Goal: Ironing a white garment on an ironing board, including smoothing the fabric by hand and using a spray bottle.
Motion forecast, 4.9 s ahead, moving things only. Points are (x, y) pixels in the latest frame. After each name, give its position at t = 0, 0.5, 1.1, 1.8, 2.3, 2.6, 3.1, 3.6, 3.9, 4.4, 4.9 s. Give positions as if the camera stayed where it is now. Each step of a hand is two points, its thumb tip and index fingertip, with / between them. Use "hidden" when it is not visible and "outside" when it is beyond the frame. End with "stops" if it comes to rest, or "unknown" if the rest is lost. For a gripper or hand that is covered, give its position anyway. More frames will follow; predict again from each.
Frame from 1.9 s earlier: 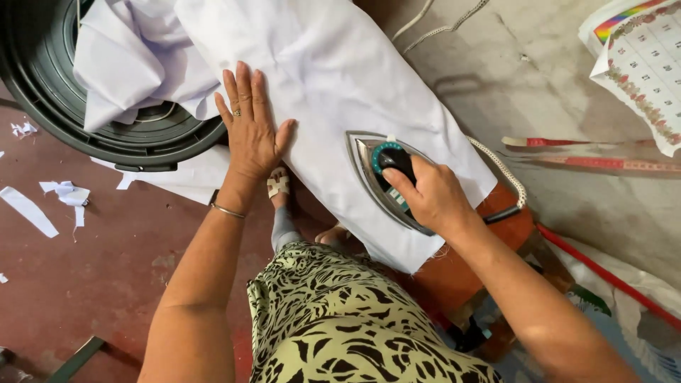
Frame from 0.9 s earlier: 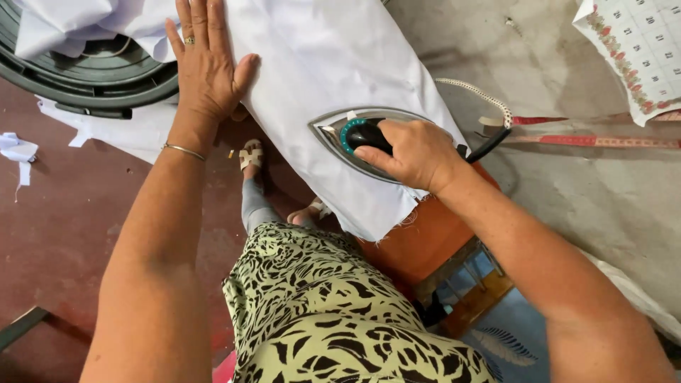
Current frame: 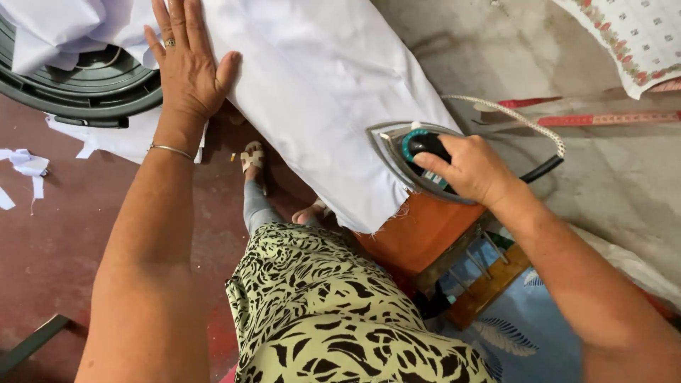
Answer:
clothes iron with teal dial: (429, 162) (462, 213) (365, 170) (363, 167) (372, 185) (372, 203) (363, 161) (378, 212) (403, 241) (382, 134) (382, 134)
left hand: (240, 54)/(192, 0) (237, 55)/outside (295, 65)/(270, 2) (294, 71)/(279, 8) (291, 70)/(275, 8) (290, 69)/(273, 4) (288, 68)/(273, 6) (288, 66)/(273, 3) (287, 72)/(279, 14) (312, 129)/(316, 88) (207, 238)/(183, 228)
right hand: (419, 159)/(444, 167) (461, 203)/(479, 224) (362, 158)/(375, 183) (370, 147)/(373, 175) (380, 168)/(379, 197) (383, 189)/(381, 213) (358, 150)/(370, 178) (380, 193)/(383, 216) (406, 232)/(407, 246) (368, 117)/(398, 144) (371, 108)/(401, 134)

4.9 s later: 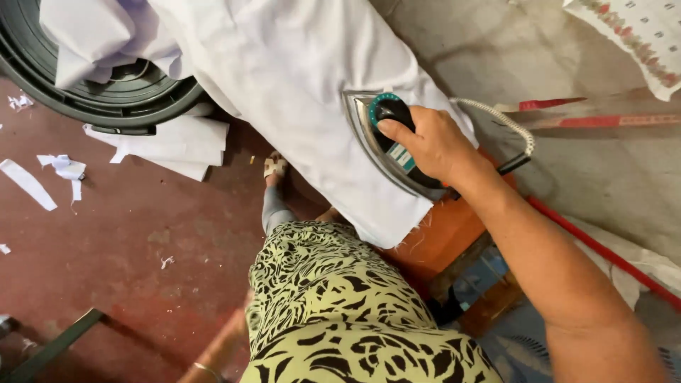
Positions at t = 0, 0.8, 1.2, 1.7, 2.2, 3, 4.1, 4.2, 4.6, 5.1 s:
clothes iron with teal dial: (394, 140) (388, 191) (389, 196) (487, 243) (386, 161) (387, 153) (492, 239) (494, 250) (477, 254) (438, 255)
left hand: (228, 238)/(205, 228) (260, 277)/(240, 275) (278, 261)/(261, 260) (376, 229)/(379, 197) (376, 241)/(379, 210) (282, 268)/(274, 271) outside outside (496, 15)/outside (399, 178)/(409, 169)
right hand: (382, 115)/(413, 140) (377, 185)/(399, 193) (365, 190)/(393, 196) (461, 231)/(486, 242) (359, 170)/(398, 162) (358, 166)/(391, 159) (501, 216)/(502, 239) (506, 228)/(504, 249) (492, 236)/(488, 264) (459, 233)/(446, 260)

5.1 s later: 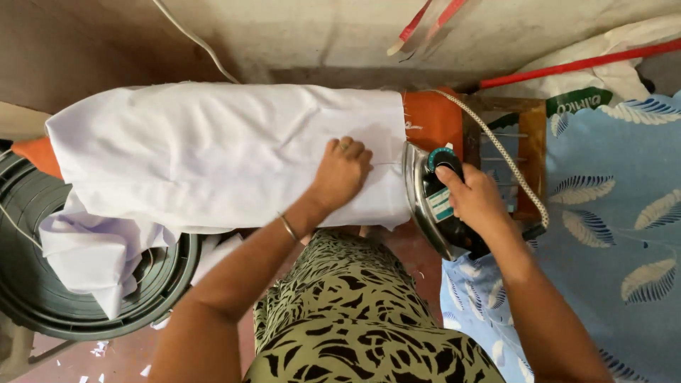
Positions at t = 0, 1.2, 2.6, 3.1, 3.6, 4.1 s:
clothes iron with teal dial: (442, 196) (443, 190) (442, 216) (365, 177) (292, 185) (258, 193)
left hand: (369, 169)/(368, 158) (393, 169)/(394, 167) (370, 162)/(372, 156) (83, 168)/(46, 165) (112, 171)/(103, 175) (96, 172)/(80, 185)
right hand: (440, 168)/(451, 193) (443, 166)/(450, 189) (442, 182)/(448, 207) (363, 167)/(382, 181) (278, 186)/(299, 178) (237, 189)/(265, 186)

